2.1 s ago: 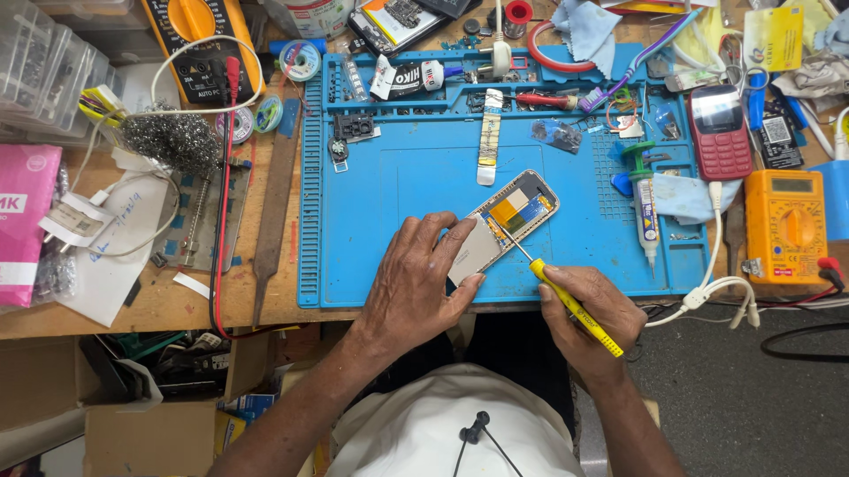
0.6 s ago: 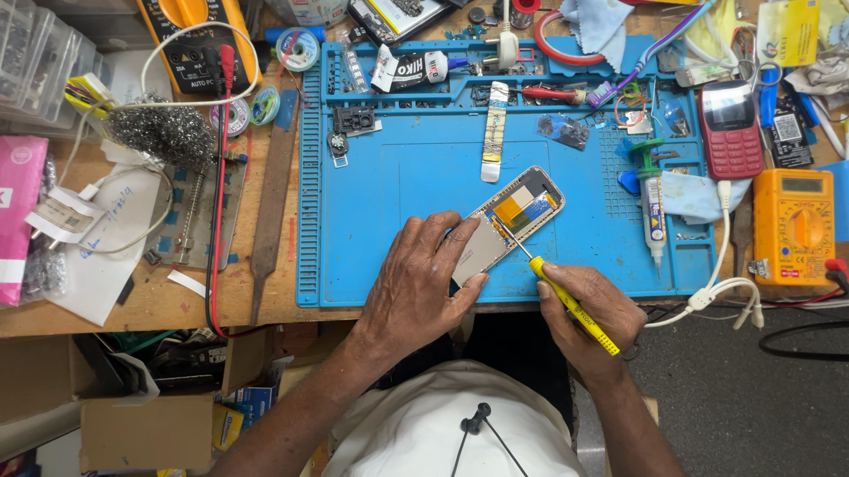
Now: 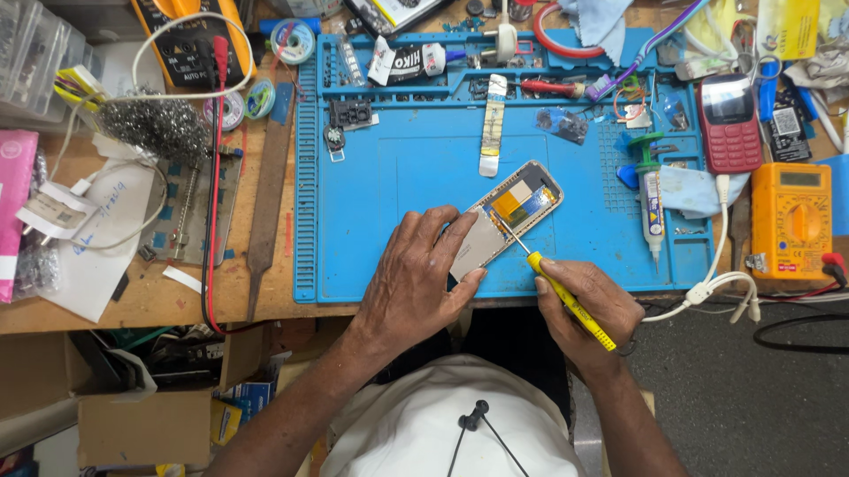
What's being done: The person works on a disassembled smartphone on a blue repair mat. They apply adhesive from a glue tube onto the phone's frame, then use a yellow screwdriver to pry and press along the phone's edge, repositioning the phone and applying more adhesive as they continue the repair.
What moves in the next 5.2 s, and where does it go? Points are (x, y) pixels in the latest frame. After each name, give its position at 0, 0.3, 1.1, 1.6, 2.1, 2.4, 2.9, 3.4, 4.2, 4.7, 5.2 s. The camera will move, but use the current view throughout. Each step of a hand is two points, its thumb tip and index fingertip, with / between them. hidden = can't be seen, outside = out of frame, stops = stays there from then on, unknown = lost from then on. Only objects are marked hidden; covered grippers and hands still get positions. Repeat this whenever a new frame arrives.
right hand: (540, 277)/(548, 261) (540, 276)/(546, 261) (538, 279)/(544, 264) (545, 285)/(551, 270) (539, 292)/(546, 276) (535, 289)/(539, 271) (534, 289)/(538, 271) (533, 289)/(538, 271) (535, 289)/(538, 274) stops

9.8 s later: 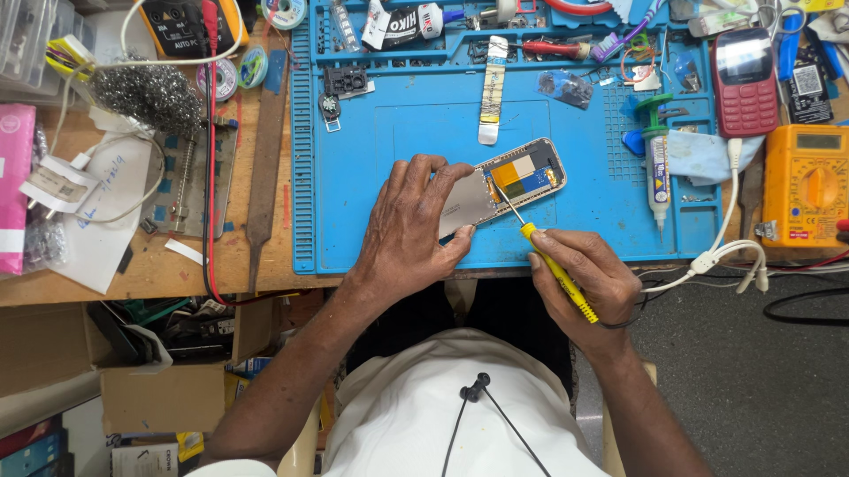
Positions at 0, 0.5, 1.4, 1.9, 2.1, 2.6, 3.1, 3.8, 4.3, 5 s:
left hand: (466, 232)/(465, 170) (466, 231)/(465, 170) (466, 232)/(466, 171) (467, 232)/(466, 170) (467, 233)/(465, 171) (467, 232)/(467, 171) (466, 232)/(466, 171) (467, 232)/(464, 171) (467, 232)/(463, 171) (491, 234)/(477, 170)

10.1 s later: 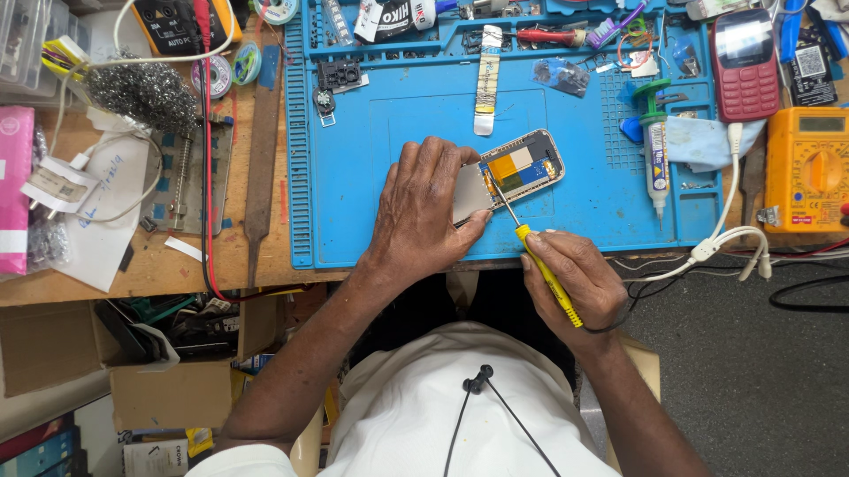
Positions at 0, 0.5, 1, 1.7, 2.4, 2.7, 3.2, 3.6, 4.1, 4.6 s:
yellow screwdriver-like soldering iron: (540, 262) (536, 258) (539, 258) (567, 270) (543, 266) stops
right hand: (527, 256)/(530, 240) (522, 252)/(526, 232) (524, 252)/(529, 233) (551, 261)/(561, 243) (530, 257)/(535, 238) (529, 256)/(534, 237) stops

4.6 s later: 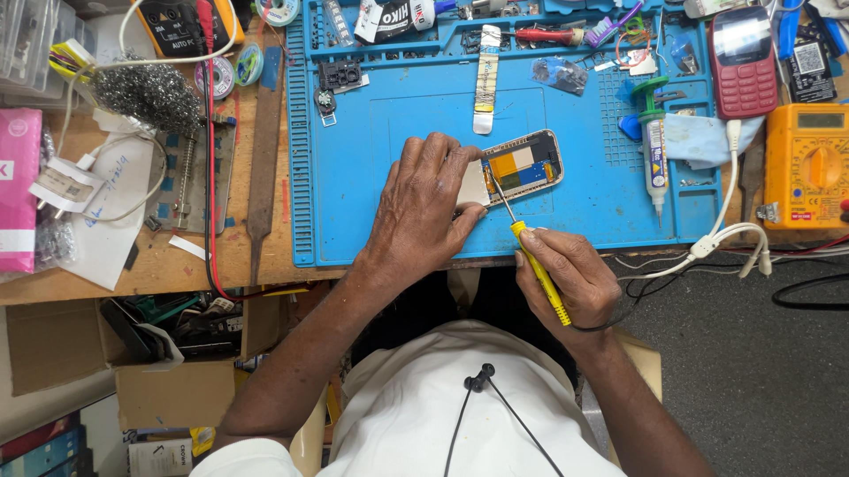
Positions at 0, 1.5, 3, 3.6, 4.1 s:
disassembled phone with unfolded display: (501, 172) (506, 175) (492, 183) stops
yellow screwdriver-like soldering iron: (533, 260) (542, 273) (560, 173) (597, 212) (535, 279)
right hand: (520, 254)/(524, 234) (533, 267)/(536, 250) (542, 176)/(547, 147) (576, 206)/(580, 183) (525, 267)/(528, 251)

